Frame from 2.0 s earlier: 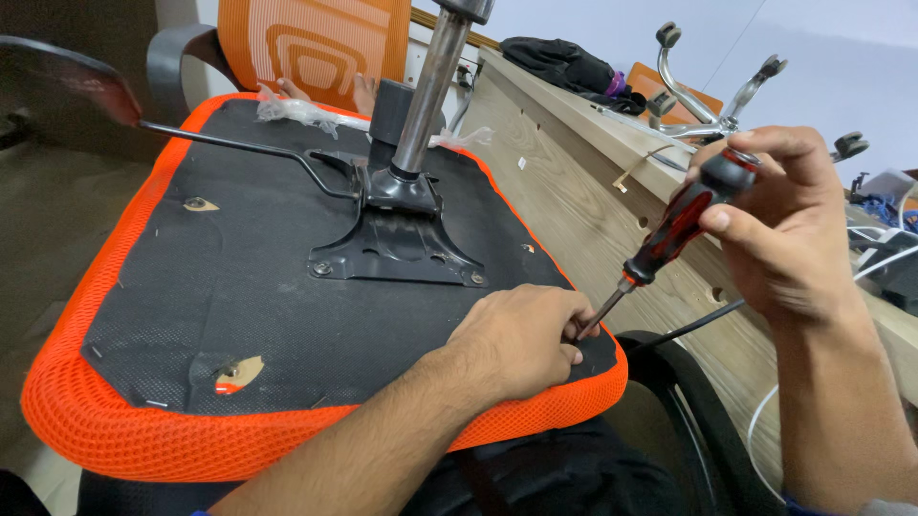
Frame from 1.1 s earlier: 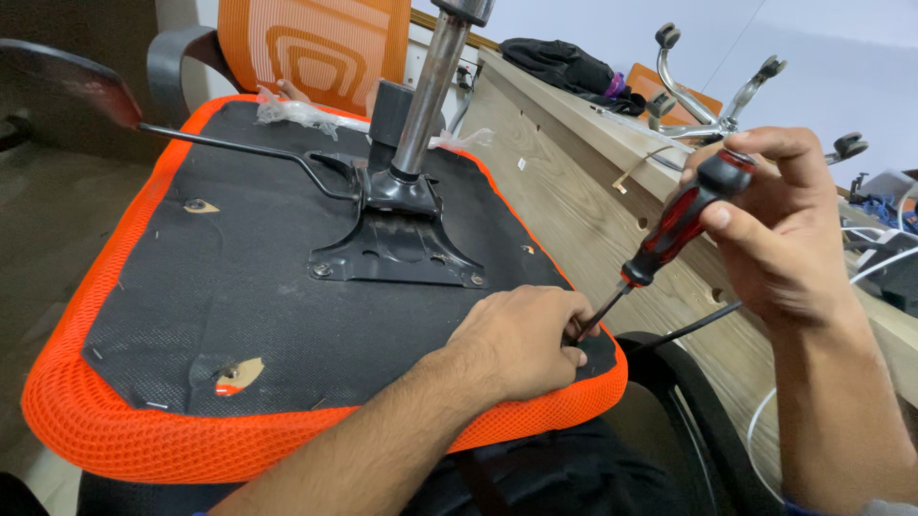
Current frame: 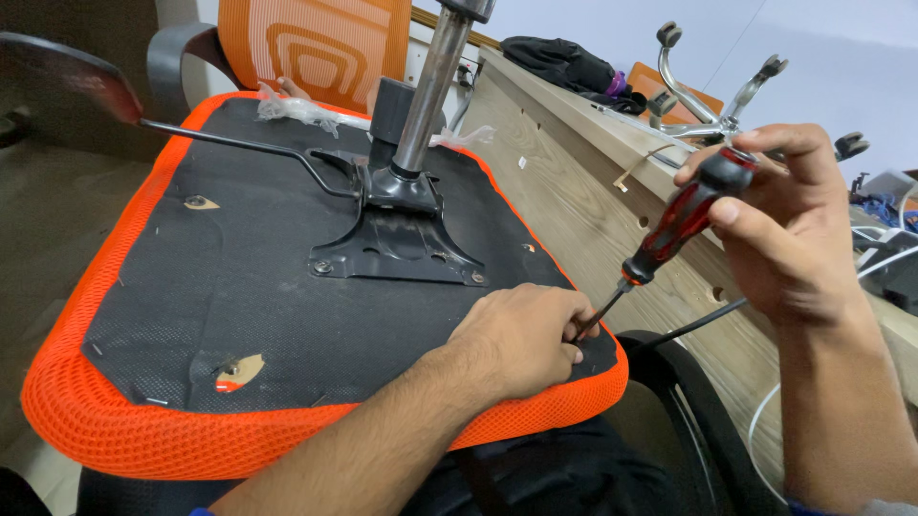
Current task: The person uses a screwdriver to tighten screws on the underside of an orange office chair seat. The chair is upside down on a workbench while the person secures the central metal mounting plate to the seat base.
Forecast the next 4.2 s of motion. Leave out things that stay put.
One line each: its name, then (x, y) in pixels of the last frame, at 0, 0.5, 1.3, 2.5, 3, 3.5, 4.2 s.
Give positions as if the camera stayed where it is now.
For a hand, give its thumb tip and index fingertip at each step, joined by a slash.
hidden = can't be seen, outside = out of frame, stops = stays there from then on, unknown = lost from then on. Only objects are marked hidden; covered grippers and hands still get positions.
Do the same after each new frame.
right hand: (716, 210)/(745, 154) (709, 205)/(738, 152) (715, 211)/(740, 150) (703, 214)/(729, 149) (701, 211)/(729, 149) (707, 213)/(735, 150) (716, 219)/(725, 151)

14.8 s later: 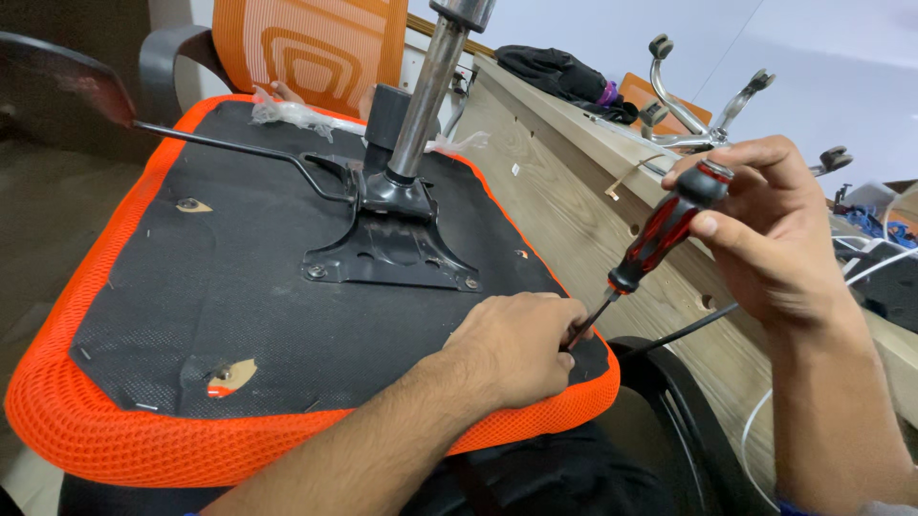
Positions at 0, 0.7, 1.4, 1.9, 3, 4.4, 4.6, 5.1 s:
right hand: (694, 224)/(719, 174) (703, 219)/(725, 163) (706, 229)/(720, 172) (689, 233)/(714, 169) (673, 233)/(707, 163) (686, 230)/(706, 161) stops

